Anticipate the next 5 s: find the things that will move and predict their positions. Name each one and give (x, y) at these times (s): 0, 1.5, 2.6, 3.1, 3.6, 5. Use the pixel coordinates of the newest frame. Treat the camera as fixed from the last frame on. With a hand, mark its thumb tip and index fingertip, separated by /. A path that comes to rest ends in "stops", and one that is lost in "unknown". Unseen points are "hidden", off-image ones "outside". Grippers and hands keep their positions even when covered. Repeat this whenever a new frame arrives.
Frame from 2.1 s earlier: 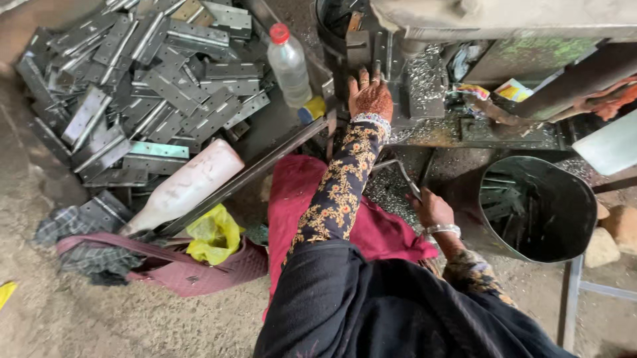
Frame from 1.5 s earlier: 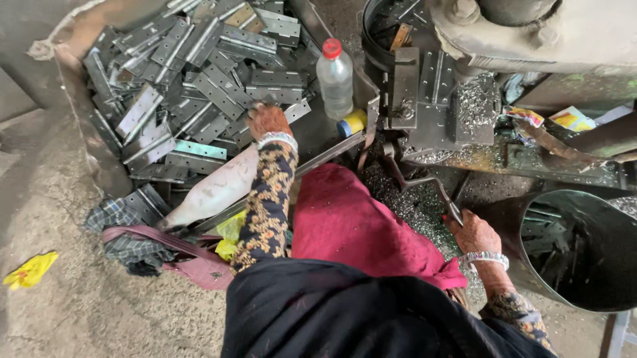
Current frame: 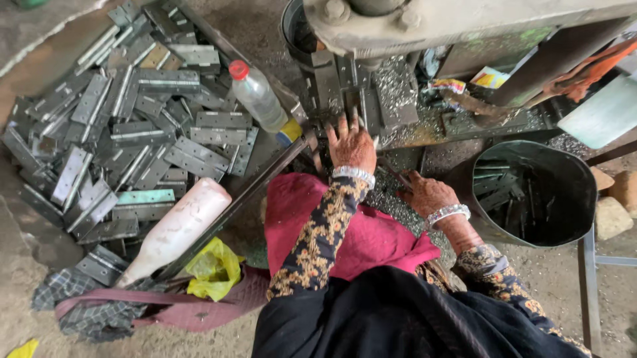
steel hinge: (353, 109) (348, 88) (347, 94) (349, 82) (349, 71) (347, 97)
left hand: (367, 133)/(357, 117) (356, 122)/(350, 112) (356, 124)/(352, 119) (356, 106)/(351, 97) (353, 95)/(349, 87) (355, 126)/(350, 128)
right hand: (398, 193)/(409, 172) (397, 192)/(411, 191) (396, 202)/(408, 202) (396, 195)/(410, 197) (400, 200)/(412, 196) (393, 193)/(404, 193)

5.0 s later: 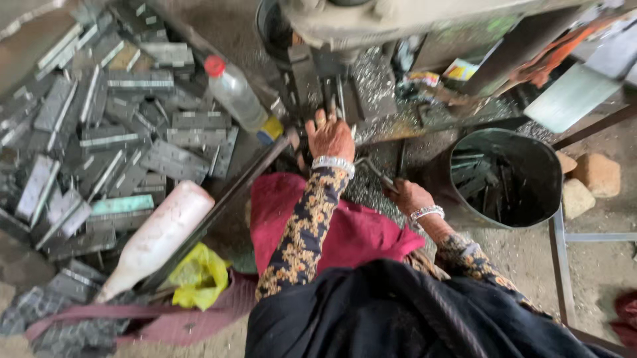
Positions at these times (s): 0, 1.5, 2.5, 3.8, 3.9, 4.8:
bent metal lever handle: (372, 169) (357, 176) (368, 181) (365, 170) (365, 168) (373, 171)
steel hinge: (336, 101) (333, 105) (326, 97) (325, 88) stops
steel hinge: (199, 120) (199, 120) (199, 120) (178, 133) (175, 133) (341, 120)
left hand: (345, 130)/(340, 132) (339, 132)/(326, 128) (331, 112)/(328, 107) (207, 144)/(203, 135) (202, 147)/(202, 139) (358, 152)/(342, 141)
right hand: (384, 195)/(395, 194) (367, 201)/(376, 202) (382, 202)/(394, 199) (390, 176)/(397, 160) (391, 177)/(399, 165) (388, 186)/(397, 176)

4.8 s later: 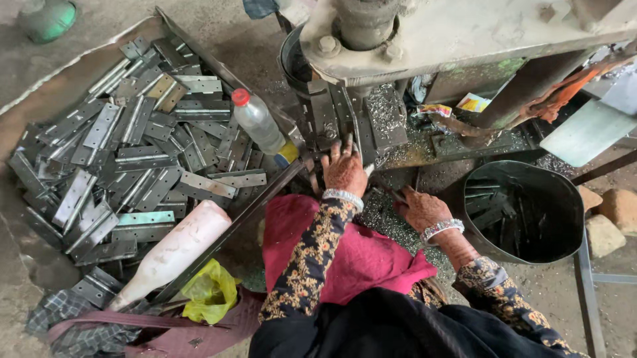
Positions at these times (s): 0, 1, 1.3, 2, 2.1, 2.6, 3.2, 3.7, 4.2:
steel hinge: (353, 139) (347, 119) (348, 110) (343, 105) (341, 104) (361, 147) (381, 137) (373, 139) (348, 147)
left hand: (370, 170)/(354, 159) (353, 146)/(346, 137) (354, 141)/(348, 129) (346, 126)/(342, 118) (347, 123)/(341, 109) (352, 168)/(352, 158) (378, 163)/(379, 132) (366, 157)/(357, 137) (342, 166)/(327, 141)
right hand: (398, 205)/(407, 195) (396, 211)/(408, 209) (393, 215)/(406, 217) (398, 215)/(413, 215) (395, 218)/(406, 218) (398, 188)/(409, 173) (400, 188)/(409, 177) (402, 190)/(409, 178) (401, 193)/(410, 184)

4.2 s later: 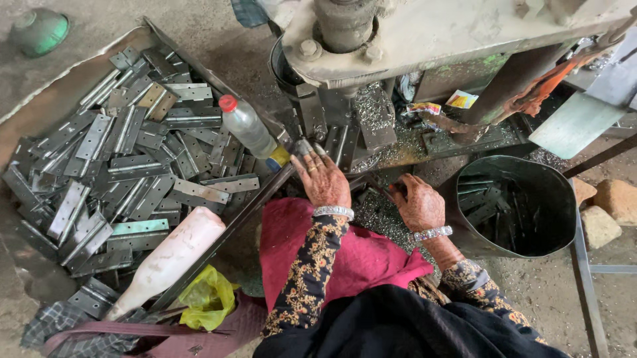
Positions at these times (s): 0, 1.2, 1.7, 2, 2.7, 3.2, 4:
steel hinge: (341, 145) (341, 126) (342, 125) (341, 131) (334, 120) (340, 115) (340, 108)
left hand: (336, 164)/(320, 139) (346, 152)/(339, 137) (348, 152)/(340, 139) (349, 157)/(341, 145) (351, 145)/(338, 131) (352, 148)/(342, 133) (346, 135)/(341, 120)
right hand: (395, 189)/(404, 180) (391, 204)/(403, 201) (392, 209)/(404, 213) (388, 211)/(402, 210) (388, 212)/(399, 209) stops

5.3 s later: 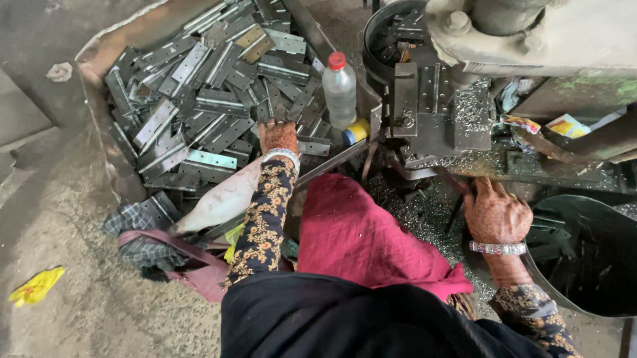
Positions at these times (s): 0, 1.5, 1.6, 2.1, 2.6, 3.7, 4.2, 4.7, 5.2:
bent metal lever handle: (445, 175) (441, 193) (441, 190) (438, 186) (441, 189) (453, 183) (451, 186) (439, 190) (441, 186)
steel hinge: (304, 145) (435, 123) (434, 122) (432, 103) (435, 92) (441, 140) (446, 118) (426, 122) (436, 117)
left hand: (291, 138)/(291, 129) (428, 150)/(425, 143) (427, 149)/(424, 139) (429, 140)/(422, 134) (433, 128)/(427, 125) (433, 162)/(431, 154) (458, 138)/(450, 118) (436, 140)/(420, 128) (432, 146)/(428, 131)
right hand: (465, 193)/(478, 180) (454, 217)/(466, 223) (452, 219)/(468, 227) (452, 216)/(468, 218) (453, 217)/(465, 219) (468, 197)/(483, 182) (471, 198)/(483, 185) (452, 214)/(467, 207) (453, 214)/(464, 217)

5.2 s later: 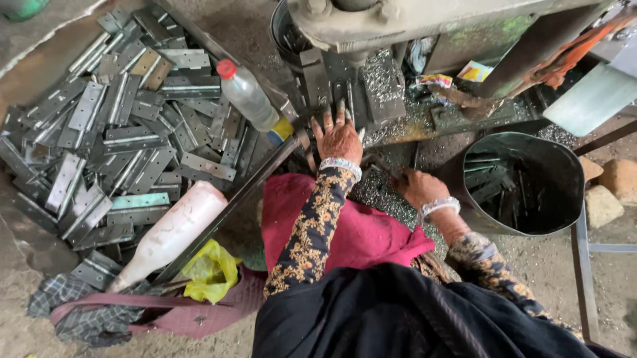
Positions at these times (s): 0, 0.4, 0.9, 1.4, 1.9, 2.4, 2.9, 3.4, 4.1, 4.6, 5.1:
steel hinge: (347, 102) (343, 100) (342, 95) (338, 86) (336, 83) (335, 82) (331, 77) (326, 82) stops
steel hinge: hidden hidden hidden hidden hidden hidden hidden (186, 144) (203, 137) (210, 133) (235, 150)
left hand: (353, 131)/(347, 118) (356, 129)/(344, 122) (350, 123)/(343, 116) (344, 121)/(338, 104) (341, 106)/(335, 95) (341, 110)/(334, 93) (348, 114)/(340, 100) (215, 158)/(202, 148) (244, 140)/(206, 131) (234, 144)/(204, 131) (238, 148)/(201, 134)
right hand: (395, 188)/(407, 188) (395, 189)/(407, 184) (393, 196)/(407, 191) (390, 201)/(402, 198) (392, 195)/(406, 193) (396, 191)/(407, 182) (392, 204)/(402, 197) (391, 167)/(401, 152) (395, 169)/(405, 159) stops

